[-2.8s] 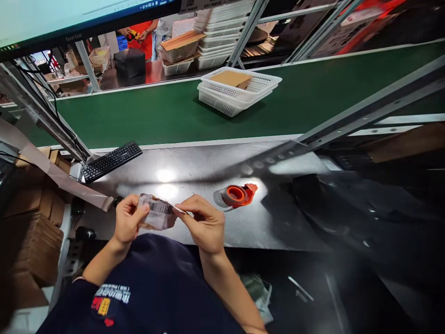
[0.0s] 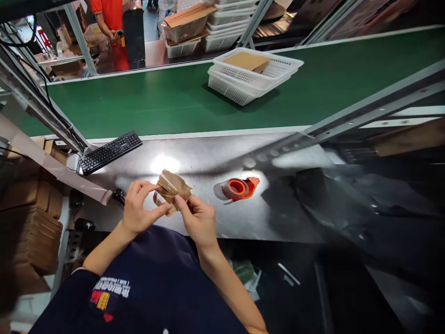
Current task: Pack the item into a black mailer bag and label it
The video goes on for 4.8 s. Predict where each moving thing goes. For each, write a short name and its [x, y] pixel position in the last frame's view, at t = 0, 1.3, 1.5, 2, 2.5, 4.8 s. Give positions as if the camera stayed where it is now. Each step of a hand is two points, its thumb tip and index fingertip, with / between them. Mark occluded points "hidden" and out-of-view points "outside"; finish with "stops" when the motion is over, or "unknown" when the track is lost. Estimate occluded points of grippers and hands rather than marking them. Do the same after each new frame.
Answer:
torn brown cardboard scrap with barcode label: [172, 189] [175, 177] [175, 177] [175, 173] [174, 168] [175, 166]
left hand: [167, 199]/[159, 190] [162, 177]/[159, 184] [163, 178]/[160, 182] [165, 174]/[163, 179] [170, 175]/[168, 173] [173, 168]/[173, 152]
right hand: [175, 196]/[173, 206] [173, 183]/[176, 192] [172, 180]/[176, 191] [173, 179]/[173, 186] [175, 174]/[174, 182] [175, 174]/[176, 173]

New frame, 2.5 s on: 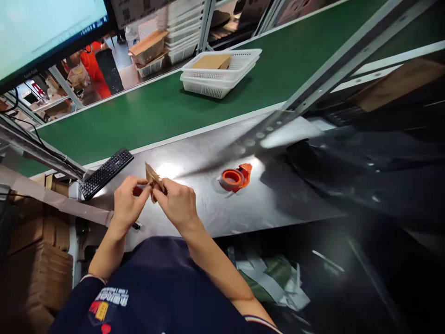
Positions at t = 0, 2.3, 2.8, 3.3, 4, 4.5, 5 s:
torn brown cardboard scrap with barcode label: [154, 179] [162, 176] [161, 173] [169, 161] [155, 150] [149, 146] [152, 161]
left hand: [150, 186]/[149, 185] [158, 178]/[155, 164] [159, 176]/[155, 162] [170, 167]/[166, 151] [149, 158]/[150, 163] [143, 152]/[142, 160] [149, 162]/[152, 166]
right hand: [156, 185]/[157, 192] [165, 183]/[165, 182] unknown

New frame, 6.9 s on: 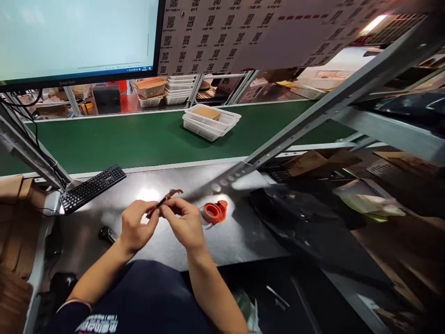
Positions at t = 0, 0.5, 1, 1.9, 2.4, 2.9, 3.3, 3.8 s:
torn brown cardboard scrap with barcode label: [162, 201] [159, 200] [162, 208] [167, 226] [162, 217] [161, 213] [165, 218] [164, 217]
left hand: [157, 209]/[160, 206] [151, 210]/[151, 214] [158, 210]/[154, 216] [162, 220]/[153, 229] [161, 216]/[153, 225] [164, 217]/[156, 222] stops
right hand: [161, 204]/[161, 210] [158, 212]/[159, 220] [165, 214]/[166, 223] [171, 230]/[173, 240] [159, 221]/[164, 227] [168, 220]/[167, 228] [169, 221]/[168, 232] [171, 218]/[168, 226]

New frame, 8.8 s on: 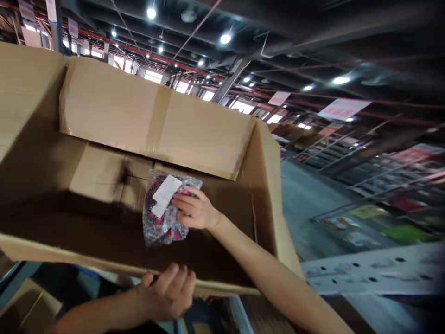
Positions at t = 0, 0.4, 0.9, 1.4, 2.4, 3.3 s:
red and black item in bubble wrap: [167, 209] [172, 207] [162, 234] [164, 244] [155, 251] [167, 209]
left hand: [189, 283]/[193, 274] [151, 248]/[162, 239] [138, 207]/[141, 211] [163, 206]/[138, 203] [158, 199]/[136, 203] [154, 187]/[145, 198]
right hand: [174, 209]/[173, 214] [179, 210]/[180, 218] [168, 219]/[159, 208] [171, 221]/[184, 199] [167, 251]/[163, 254] [174, 220]/[169, 216]

